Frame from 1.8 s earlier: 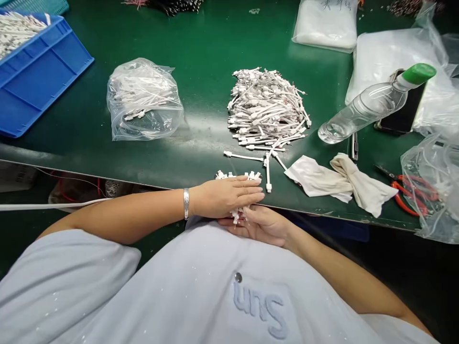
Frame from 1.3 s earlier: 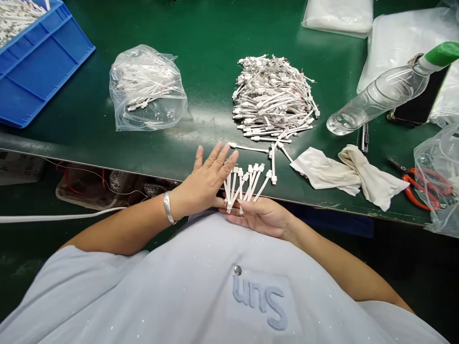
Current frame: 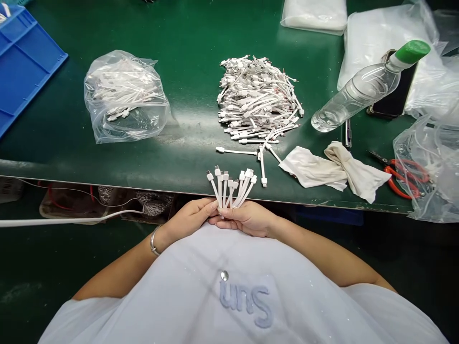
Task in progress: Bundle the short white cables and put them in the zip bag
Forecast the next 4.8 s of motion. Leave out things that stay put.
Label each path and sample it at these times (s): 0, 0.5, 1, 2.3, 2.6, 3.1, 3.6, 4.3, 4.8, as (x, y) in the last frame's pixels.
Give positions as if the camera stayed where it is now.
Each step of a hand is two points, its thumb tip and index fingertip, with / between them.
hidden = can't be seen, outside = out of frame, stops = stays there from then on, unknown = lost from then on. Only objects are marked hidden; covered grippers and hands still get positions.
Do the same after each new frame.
bundle of short white cables: (231, 190) (213, 184) (191, 179) hidden hidden hidden hidden hidden hidden
bundle of short white cables: hidden hidden hidden hidden hidden hidden (267, 142) (263, 144) (256, 146)
left hand: (222, 203)/(231, 209) (211, 235)/(211, 239) (171, 176)/(175, 180) (219, 154)/(217, 157) (245, 143)/(243, 146) (248, 142)/(246, 142) (259, 157)/(256, 134) (248, 151)/(251, 143) (237, 156)/(244, 148)
right hand: (216, 212)/(212, 210) (200, 203)/(214, 215) (176, 203)/(186, 199) (282, 169)/(271, 169) (282, 154)/(275, 159) (281, 159)/(268, 157) (292, 134)/(282, 130) (282, 146)/(279, 149) (270, 145)/(262, 145)

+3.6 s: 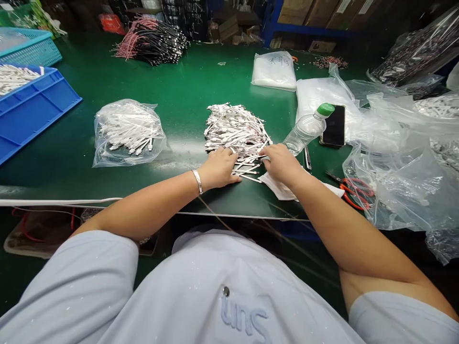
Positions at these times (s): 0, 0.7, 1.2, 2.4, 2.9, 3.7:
bundle of short white cables: (246, 167) (243, 169) (237, 171) (247, 166) (232, 161) (231, 161)
left hand: (239, 179)/(236, 160) (230, 175)/(233, 167) (222, 179)/(227, 172) (241, 181)/(238, 172) (238, 172)/(229, 173) (234, 169)/(224, 174)
right hand: (265, 160)/(258, 158) (258, 170)/(257, 173) (248, 169)/(242, 169) (238, 175)/(241, 176) (241, 161)/(237, 157) (244, 166)/(244, 154)

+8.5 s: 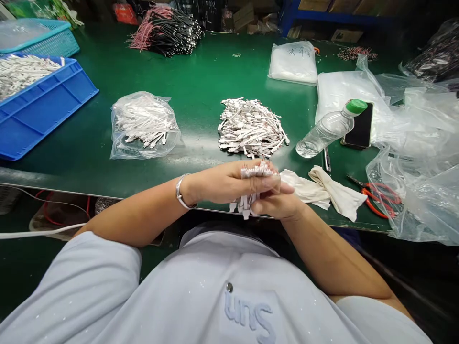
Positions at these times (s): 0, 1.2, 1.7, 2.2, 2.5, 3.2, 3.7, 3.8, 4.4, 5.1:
bundle of short white cables: (251, 189) (247, 160) (244, 163) (244, 163) (240, 169) stops
left hand: (288, 194)/(277, 195) (247, 148)/(250, 153) (249, 155)/(251, 158) (247, 155)/(252, 155) (251, 154)/(254, 160) (243, 152)/(251, 149) (242, 154)/(251, 152) (242, 154)/(252, 152) (242, 153)/(251, 151) (239, 152)/(250, 149)
right hand: (252, 207)/(234, 187) (240, 170)/(233, 170) (244, 162)/(233, 173) (239, 172)/(232, 175) (237, 180)/(229, 184) (247, 171)/(245, 181) (263, 159)/(260, 176) (265, 161)/(258, 177) (256, 173)/(258, 180) (253, 173)/(252, 184)

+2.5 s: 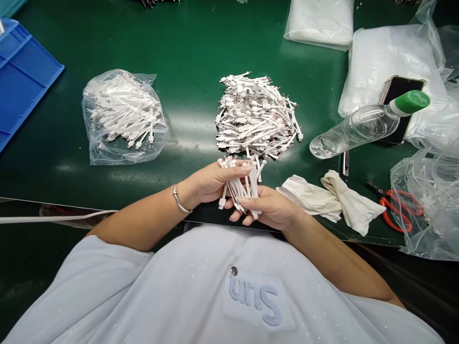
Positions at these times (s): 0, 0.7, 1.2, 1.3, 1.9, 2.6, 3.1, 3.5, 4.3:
bundle of short white cables: (241, 185) (235, 182) (237, 184) (237, 184) (237, 183) (237, 181) (237, 178) stops
left hand: (255, 170)/(258, 172) (245, 162)/(256, 161) (244, 163)/(255, 161) (244, 163)/(256, 161) (244, 162)/(256, 159) (241, 159)/(254, 156) (240, 157)/(253, 155) (239, 156)/(254, 153) (239, 154)/(252, 147)
right hand: (237, 202)/(228, 201) (249, 190)/(247, 196) (271, 176)/(265, 190) (273, 178)/(263, 190) (260, 190)/(262, 194) (256, 190)/(254, 198) (244, 199)/(244, 203) (256, 189)/(251, 195) (247, 189)/(243, 188)

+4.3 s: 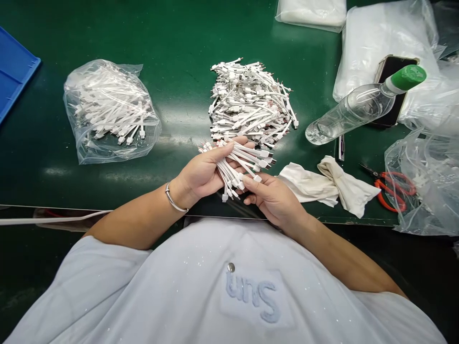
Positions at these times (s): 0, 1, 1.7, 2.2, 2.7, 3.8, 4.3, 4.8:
bundle of short white cables: (234, 166) (235, 166) (236, 165) (235, 162) (232, 164) (228, 164) (219, 150) (246, 189)
left hand: (234, 143)/(247, 136) (234, 143)/(248, 136) (232, 141)/(248, 132) (229, 138)/(245, 128) (227, 137)/(241, 131) (224, 138)/(237, 135) (211, 127)/(222, 122) (265, 239)/(295, 201)
right hand: (243, 178)/(240, 179) (241, 180)/(237, 182) (234, 185)/(230, 184) (237, 186)/(232, 191) (233, 190)/(232, 197) (235, 185)/(233, 195) (262, 200)/(271, 211) (271, 210)/(228, 198)

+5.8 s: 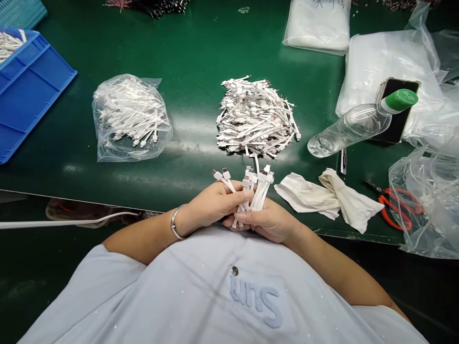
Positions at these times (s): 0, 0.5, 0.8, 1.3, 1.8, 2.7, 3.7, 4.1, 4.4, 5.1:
bundle of short white cables: (249, 193) (248, 192) (248, 191) (254, 198) (211, 182) (145, 123) hidden hidden hidden hidden
single short white cable: hidden hidden hidden hidden hidden (251, 194) (236, 140) (255, 155) (275, 170) (286, 165)
slim metal knife: (343, 161) (343, 161) (343, 161) (343, 161) (343, 161) (343, 161) (351, 158) (393, 143) (280, 189) (265, 178)
left hand: (258, 191)/(257, 202) (249, 189)/(242, 204) (254, 191)/(255, 194) (271, 222)/(276, 210) (214, 209)/(206, 160) (162, 139)/(150, 135) (239, 138)/(239, 141) (241, 153)/(239, 155) (251, 159)/(248, 160) (259, 175)/(261, 173)
right hand: (237, 218)/(228, 211) (238, 212)/(232, 206) (240, 211)/(233, 207) (233, 234)/(228, 229) (202, 201)/(221, 211) (254, 247)/(240, 238) (345, 154)/(345, 150) (383, 155)/(383, 143) (292, 187)/(276, 185) (266, 183)/(254, 170)

